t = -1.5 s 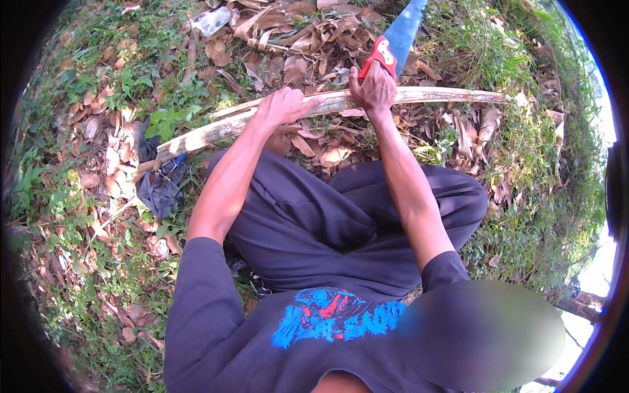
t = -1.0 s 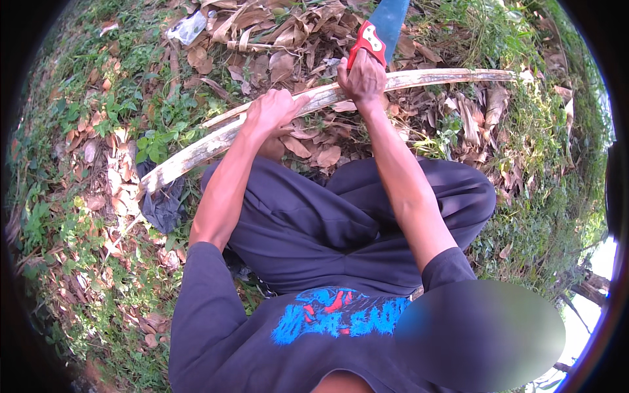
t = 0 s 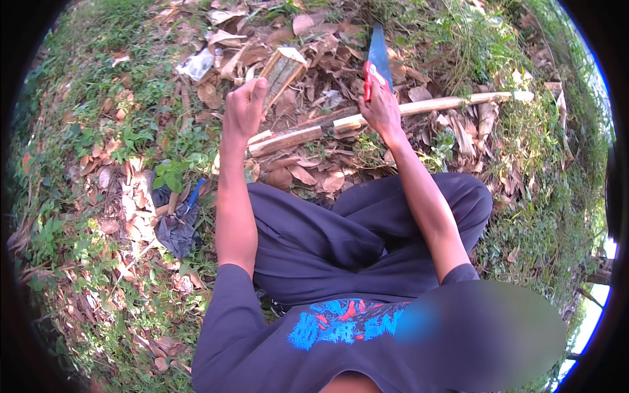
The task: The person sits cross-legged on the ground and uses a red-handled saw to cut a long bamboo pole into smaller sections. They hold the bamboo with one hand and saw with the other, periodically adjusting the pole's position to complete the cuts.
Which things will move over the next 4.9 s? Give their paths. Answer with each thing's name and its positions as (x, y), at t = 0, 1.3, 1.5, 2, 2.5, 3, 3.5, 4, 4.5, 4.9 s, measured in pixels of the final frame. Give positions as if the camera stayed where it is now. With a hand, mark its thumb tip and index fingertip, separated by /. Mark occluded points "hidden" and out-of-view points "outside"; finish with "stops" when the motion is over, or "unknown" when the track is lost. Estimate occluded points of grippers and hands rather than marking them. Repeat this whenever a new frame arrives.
red-handled saw: (377, 67) (379, 95) (379, 95) (382, 95) (380, 99) (380, 100) (379, 101) (379, 100) (381, 81) (380, 92)
short thick bamboo section: (273, 81) (224, 114) (235, 109) (143, 159) (182, 159) (208, 165) (208, 162) (204, 164) (204, 165) (215, 163)
left hand: (266, 78)/(266, 99) (242, 150)/(245, 110) (241, 144)/(248, 109) (116, 148)/(124, 137) (162, 150)/(146, 158) (165, 170)/(173, 178) (160, 178)/(168, 176) (153, 186)/(167, 181) (155, 183)/(173, 174) (159, 176)/(174, 167)
right hand: (361, 98)/(373, 91) (374, 142)/(381, 128) (373, 143)/(381, 130) (374, 144)/(380, 133) (371, 146)/(378, 135) (372, 147)/(377, 138) (372, 148)/(377, 139) (374, 142)/(384, 130) (400, 118)/(403, 116) (396, 127)/(407, 119)

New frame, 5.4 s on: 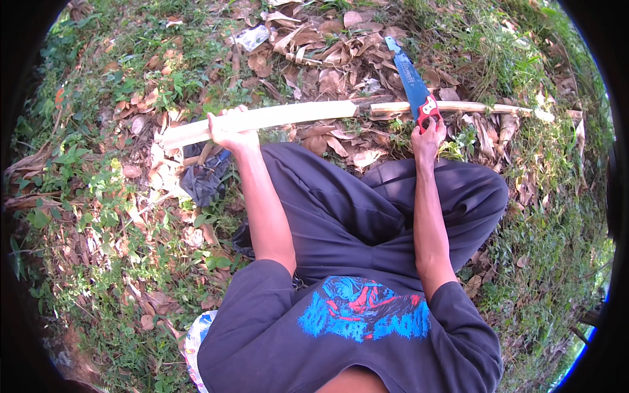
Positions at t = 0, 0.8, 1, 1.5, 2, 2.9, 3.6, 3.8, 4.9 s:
short thick bamboo section: (258, 119) (269, 116) (269, 113) (293, 107) (301, 112) (330, 130) (346, 144) (345, 141) (411, 214)
long squared bamboo strip: hidden hidden hidden hidden hidden (390, 391) outside (382, 391) (432, 365)
left hand: (205, 117)/(220, 113) (240, 99)/(257, 88) (246, 93)/(267, 84) (249, 95)/(266, 97) (248, 90)/(252, 96) (270, 74)/(271, 80) (293, 82)/(288, 84) (287, 80)/(282, 82) (368, 47)/(363, 40)
right hand: (419, 126)/(432, 116) (347, 156)/(356, 145) (352, 155)/(364, 150) (372, 132)/(385, 121) (380, 137)/(390, 115) (420, 352)/(415, 355) (367, 344)/(361, 347) (366, 343)/(360, 345) (458, 325)/(457, 323)

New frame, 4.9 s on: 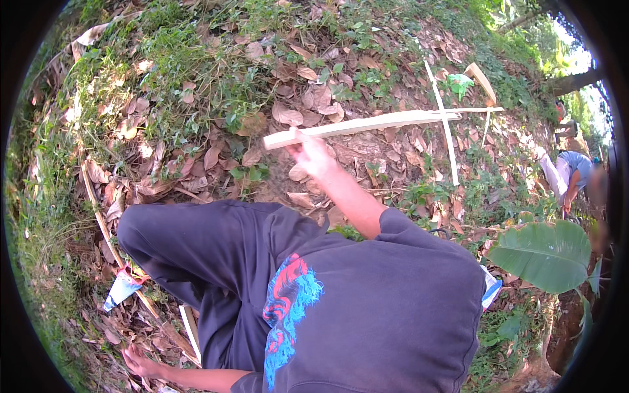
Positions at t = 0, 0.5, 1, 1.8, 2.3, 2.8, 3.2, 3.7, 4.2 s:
long squared bamboo strip: (359, 124) (296, 150) (305, 140) (313, 139) (305, 142) stops
long flat bamboo strip: (444, 120) (444, 120) (414, 103) (352, 102) (228, 168) (170, 212) (106, 279) (110, 334) (125, 360)
left hand: (127, 355)/(125, 354) (157, 201)/(132, 191) (159, 176)/(155, 170) (200, 174)/(187, 161) (163, 201)/(169, 215) (106, 248)/(117, 251) (114, 337)/(122, 333) (157, 363)/(155, 368) (182, 388)/outside
right hand: (291, 130)/(291, 130) (193, 203)/(189, 199) (381, 111)/(386, 115) (327, 99)/(323, 109) (268, 194)/(279, 197) (307, 127)/(303, 114) (219, 130)/(216, 105) (118, 238)/(119, 205) (117, 303)/(105, 277)

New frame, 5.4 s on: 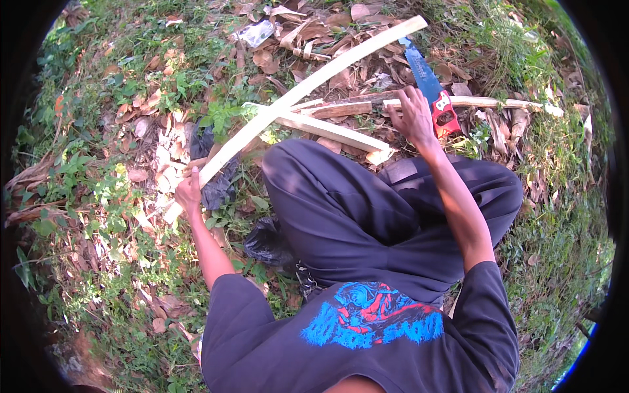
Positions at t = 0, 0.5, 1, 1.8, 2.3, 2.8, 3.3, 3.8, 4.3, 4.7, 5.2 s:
short thick bamboo section: (319, 128) (306, 115) (306, 101) (321, 98) stops
long flat bamboo strip: (280, 106) (254, 111) (251, 113) (318, 109) (313, 103) (331, 111) (331, 104) (300, 54) (301, 108) (300, 121) (307, 109)
left hand: (196, 168)/(196, 181) (188, 184)/(194, 206) (192, 189)/(199, 212) (254, 161)/(247, 178) (264, 155)/(262, 153) (271, 154)/(266, 148) (281, 148)/(276, 134) (220, 118)/(217, 123) (228, 148)/(219, 156) (243, 160)/(238, 164) (242, 152)/(236, 162)
right hand: (385, 109)/(392, 97) (365, 132)/(363, 116) (367, 110)/(364, 92) (417, 112)/(423, 100) (437, 117)/(449, 106) (441, 120)/(449, 116) (436, 132)/(450, 121) (437, 131)/(451, 124) (437, 134)/(447, 123) (434, 123)/(438, 119) (446, 104)/(451, 107)

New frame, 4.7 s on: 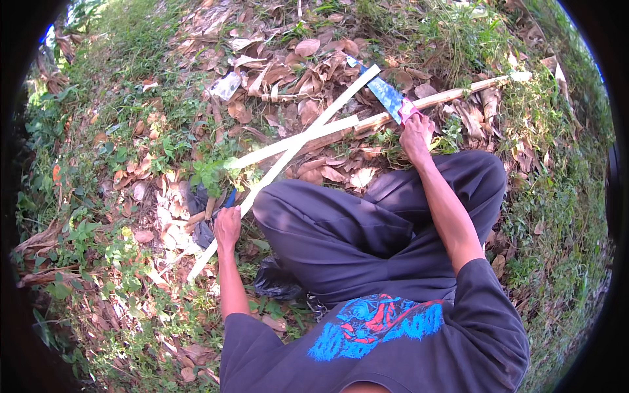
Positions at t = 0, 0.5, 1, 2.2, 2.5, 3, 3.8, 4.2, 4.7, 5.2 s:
red-handled saw: (388, 98) (395, 93) (393, 96) (330, 148) (362, 137) (386, 133) (353, 144) (358, 145) (370, 140) (365, 143)
long flat bamboo strip: (283, 161) (287, 148) (281, 154) (279, 160) (266, 150) (289, 140) stops
left hand: (238, 207)/(235, 212) (236, 200)/(233, 210) (244, 198)/(237, 201) (276, 168)/(272, 170) (263, 158)/(256, 158) (281, 150)/(277, 138) (281, 143)/(275, 143) stops
right hand: (407, 131)/(410, 125) (412, 110)/(417, 111) (404, 125)/(405, 129) (353, 171)/(352, 178) (388, 171)/(385, 174) (412, 171)/(407, 172) (367, 178)/(367, 187) (391, 176)/(378, 178) (414, 166)/(393, 169) (407, 157)/(403, 158)

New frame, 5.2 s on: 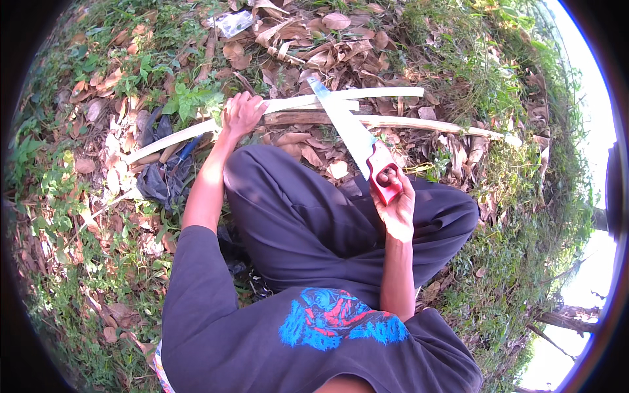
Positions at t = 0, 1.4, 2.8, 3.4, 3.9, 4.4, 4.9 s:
red-handled saw: (359, 140) (351, 139) (394, 149) (421, 156) (360, 150) (352, 145) (349, 150)
short thick bamboo section: (298, 106) (298, 106) (282, 85) (276, 86) stops
long flat bamboo strip: (273, 105) (270, 104) (274, 102) (286, 112) (282, 113) (277, 113) (274, 111)
left hand: (267, 105)/(259, 102) (267, 106)/(258, 103) (269, 103)/(264, 92) (267, 122)/(270, 106) (270, 116)/(268, 104) stops
right hand: (399, 171)/(394, 170) (352, 168)/(353, 177) (400, 199)/(394, 206) (421, 206)/(414, 207) (357, 188)/(359, 197) (356, 179)/(354, 194) (351, 186)/(352, 199)

